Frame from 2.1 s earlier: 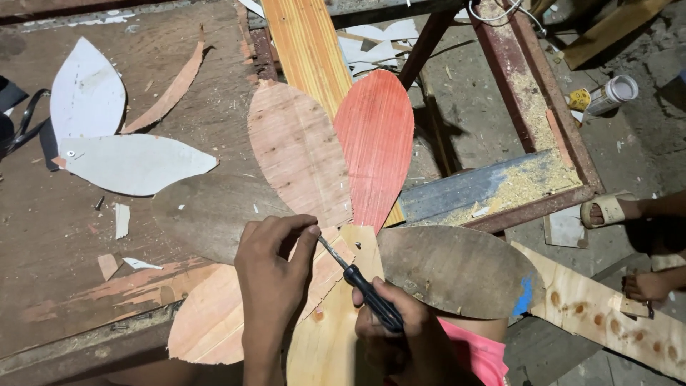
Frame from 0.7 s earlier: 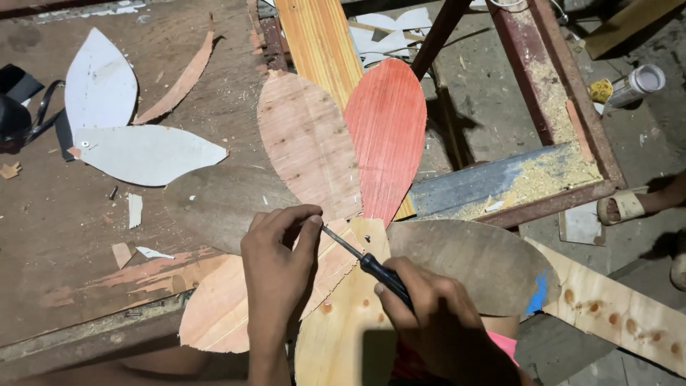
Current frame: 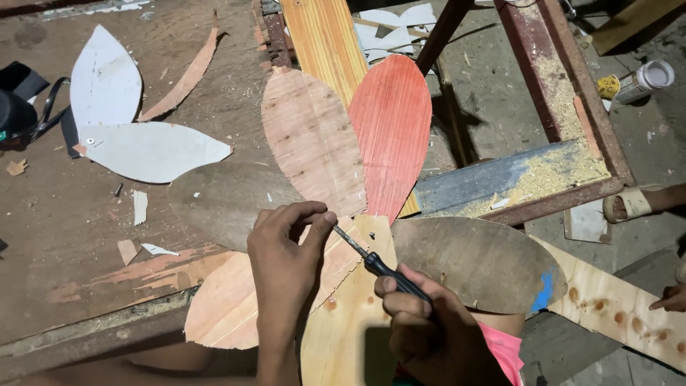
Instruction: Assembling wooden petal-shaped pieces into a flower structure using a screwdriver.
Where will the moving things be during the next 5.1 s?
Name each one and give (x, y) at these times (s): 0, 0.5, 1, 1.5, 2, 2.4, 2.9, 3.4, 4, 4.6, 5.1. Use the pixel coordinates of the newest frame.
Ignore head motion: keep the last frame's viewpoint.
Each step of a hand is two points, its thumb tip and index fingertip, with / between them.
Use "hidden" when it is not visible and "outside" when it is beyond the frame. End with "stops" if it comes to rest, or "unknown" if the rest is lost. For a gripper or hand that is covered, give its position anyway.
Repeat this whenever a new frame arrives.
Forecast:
black-handled screwdriver: (377, 266) (378, 265) (374, 269) (379, 263) (408, 261) (386, 270) (380, 271) (380, 270) (463, 289) (481, 274) (500, 274)
peach wooden petal with pale stripe: (249, 296) (249, 296) (249, 296) (249, 296) (248, 288) (253, 291) (251, 298) (256, 296) (268, 300) outside outside
left hand: (331, 219)/(323, 210) (330, 224)/(326, 225) (331, 226)/(326, 225) (329, 229)/(325, 226) (326, 225)/(324, 214) (323, 213)/(320, 209) (326, 225)/(328, 217) (320, 217)/(320, 212) (294, 323)/(260, 277) (58, 256)/(18, 273) (335, 315)/(304, 319)
right hand: (412, 270)/(401, 283) (407, 275)/(388, 289) (392, 289)/(382, 304) (400, 282)/(399, 270) (422, 294)/(421, 273) (403, 300)/(400, 277) (397, 293)/(391, 271) (395, 292)/(390, 267) (495, 314)/(475, 287) (503, 296)/(489, 277) (523, 299)/(511, 278)

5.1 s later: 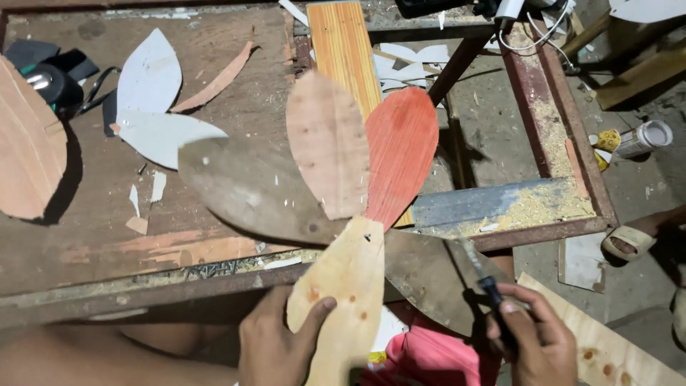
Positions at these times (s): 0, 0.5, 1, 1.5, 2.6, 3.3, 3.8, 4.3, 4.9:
black-handled screwdriver: (489, 286) (564, 289) (568, 300) (553, 291) (428, 288) (463, 266) (420, 229) (407, 224) (393, 233)
multicolored wooden petal flower assembly: (367, 219) (345, 206) (134, 117) (94, 58) (312, 170) (319, 177) (348, 209) (352, 209) (357, 218)
left hand: (329, 304)/(301, 306) (300, 291)/(310, 291) (157, 230)/(138, 237) (78, 178)/(74, 165) (258, 235)/(265, 226) (285, 261)/(279, 263) (328, 306)/(317, 305) (321, 272)/(295, 226) (327, 301)/(296, 223)
right hand: (509, 312)/(499, 292) (585, 318)/(577, 299) (587, 329)/(579, 311) (571, 321)/(565, 306) (444, 315)/(446, 292) (475, 300)/(486, 278) (446, 245)/(454, 224) (430, 234)/(442, 226) (423, 258)/(422, 226)

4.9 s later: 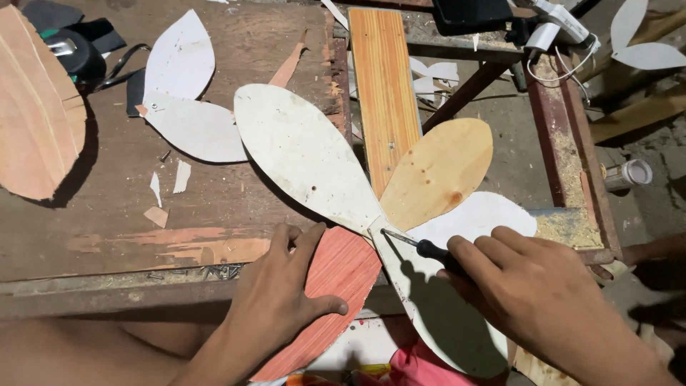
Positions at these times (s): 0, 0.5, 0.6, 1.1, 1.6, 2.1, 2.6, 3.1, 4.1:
black-handled screwdriver: (429, 250) (435, 253) (433, 248) (436, 249) (440, 229) (433, 233) (443, 245) (441, 241) (431, 263)
right hand: (459, 279)/(462, 246) (455, 280)/(482, 266) (478, 282)/(468, 247) (496, 292)/(463, 246) (483, 245)/(460, 217) (476, 255)/(454, 226) (461, 244)/(482, 282) (500, 255)/(468, 226) (434, 272)/(444, 288)

